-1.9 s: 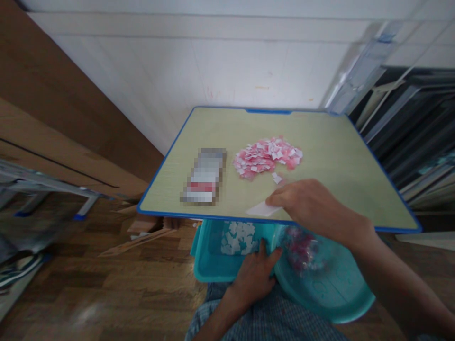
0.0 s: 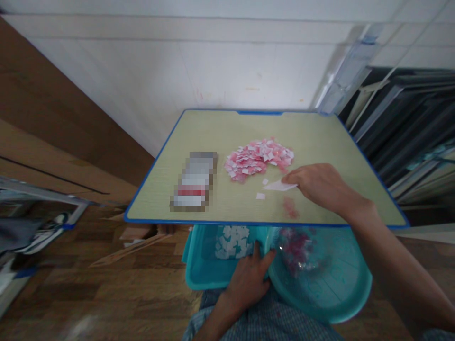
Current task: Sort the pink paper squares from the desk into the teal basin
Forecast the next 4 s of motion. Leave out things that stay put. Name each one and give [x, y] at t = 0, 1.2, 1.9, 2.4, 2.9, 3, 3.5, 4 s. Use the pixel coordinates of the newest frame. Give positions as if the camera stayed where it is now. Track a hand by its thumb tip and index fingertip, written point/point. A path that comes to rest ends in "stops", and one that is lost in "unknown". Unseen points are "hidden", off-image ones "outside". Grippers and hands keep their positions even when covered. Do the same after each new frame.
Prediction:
white plastic scraper: [282, 186] [277, 196] [268, 215] [305, 183] [299, 179] [303, 184] [295, 171] [297, 169]
right hand: [297, 181]/[283, 185] [291, 195]/[282, 197] [272, 222]/[268, 224] [321, 182]/[306, 183] [316, 179]/[300, 180] [317, 179]/[303, 182] [309, 172]/[298, 172] [307, 169]/[299, 168]

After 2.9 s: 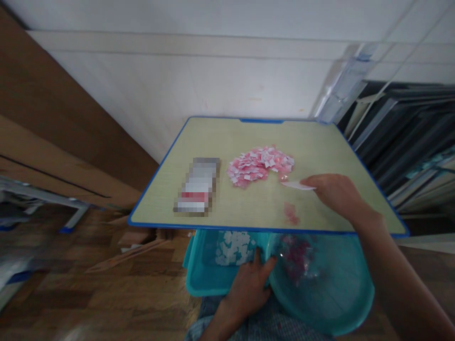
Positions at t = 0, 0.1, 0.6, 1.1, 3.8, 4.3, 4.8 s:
white plastic scraper: [299, 186] [303, 190] [295, 178] [297, 175] [310, 214] [325, 190] [319, 192]
left hand: [265, 287]/[276, 260] [265, 286]/[276, 260] [266, 287]/[275, 259] [269, 284]/[275, 257] [258, 280]/[270, 262] stops
right hand: [316, 185]/[301, 186] [317, 185]/[304, 188] [309, 178]/[298, 178] [307, 175]/[300, 175] [312, 221]/[298, 222] [328, 193]/[325, 196] [317, 195]/[303, 189]

